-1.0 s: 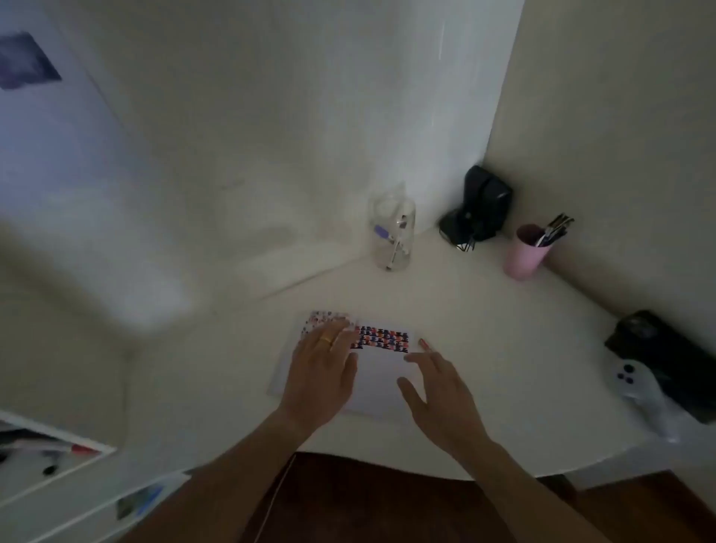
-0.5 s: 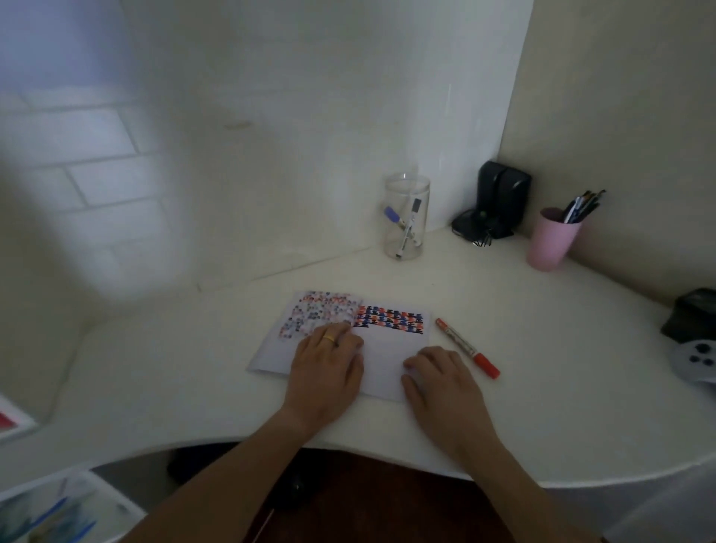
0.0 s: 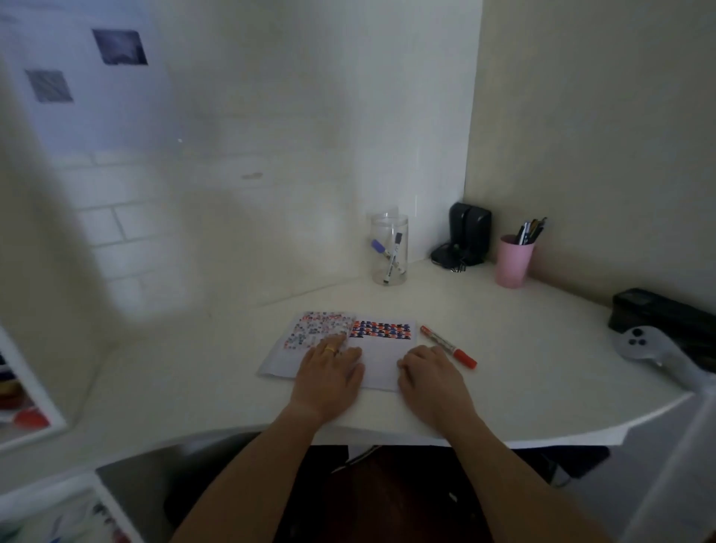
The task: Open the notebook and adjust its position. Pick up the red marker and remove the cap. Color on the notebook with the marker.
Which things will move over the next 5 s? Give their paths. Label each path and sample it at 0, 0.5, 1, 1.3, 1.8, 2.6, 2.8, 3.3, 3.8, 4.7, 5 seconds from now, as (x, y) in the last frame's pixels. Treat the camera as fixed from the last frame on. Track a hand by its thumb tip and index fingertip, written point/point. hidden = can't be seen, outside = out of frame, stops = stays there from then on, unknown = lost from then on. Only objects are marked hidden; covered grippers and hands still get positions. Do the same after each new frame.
red whiteboard marker: (446, 345) (446, 345) (389, 281) (381, 277) (387, 309) (384, 305) (383, 304) (393, 301) (404, 316) stops
red marker cap: (465, 359) (432, 337) (400, 316) (382, 304) (355, 318) (356, 311) (355, 309) (338, 295) (348, 325) stops
left hand: (361, 364)/(355, 353) (368, 366)/(357, 357) (370, 343)/(369, 331) (372, 349)/(370, 318) (362, 318)/(358, 314) (351, 306)/(355, 310) (347, 299)/(361, 308) (329, 292)/(332, 307) (349, 323)/(356, 319) stops
right hand: (405, 366)/(402, 367) (441, 348)/(440, 323) (392, 287)/(385, 271) (375, 283)/(377, 266) (371, 309)/(370, 308) (366, 301)/(362, 309) (366, 300)/(361, 305) (378, 296)/(372, 300) (378, 319)/(376, 318) (378, 323)/(377, 325) (379, 323)/(378, 324)

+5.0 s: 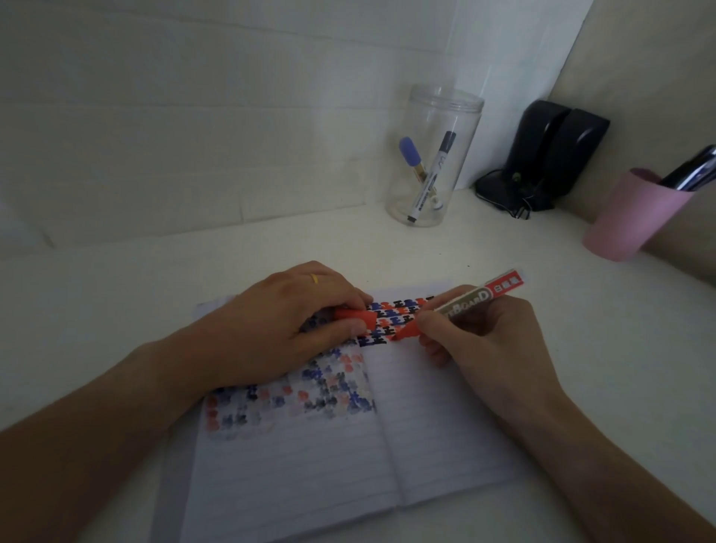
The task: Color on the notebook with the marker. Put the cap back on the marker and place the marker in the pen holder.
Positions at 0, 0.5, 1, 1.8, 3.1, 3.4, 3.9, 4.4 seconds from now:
red whiteboard marker: (459, 306) (460, 306) (474, 295) (470, 284) (427, 343) (424, 305) (510, 17) (438, 168)
red marker cap: (355, 318) (355, 318) (355, 318) (361, 297) (391, 282) (448, 260) outside (453, 123)
left hand: (365, 321)/(372, 310) (366, 321)/(372, 307) (364, 320)/(374, 304) (366, 297)/(360, 290) (378, 290)/(397, 235) (364, 283)/(374, 228) (327, 253)/(328, 216) (329, 258)/(330, 223)
right hand: (424, 317)/(421, 321) (422, 318)/(419, 320) (432, 303)/(429, 306) (454, 288)/(438, 282) (407, 325)/(409, 301) (433, 290)/(448, 244) (533, 8)/outside (469, 79)/(459, 88)

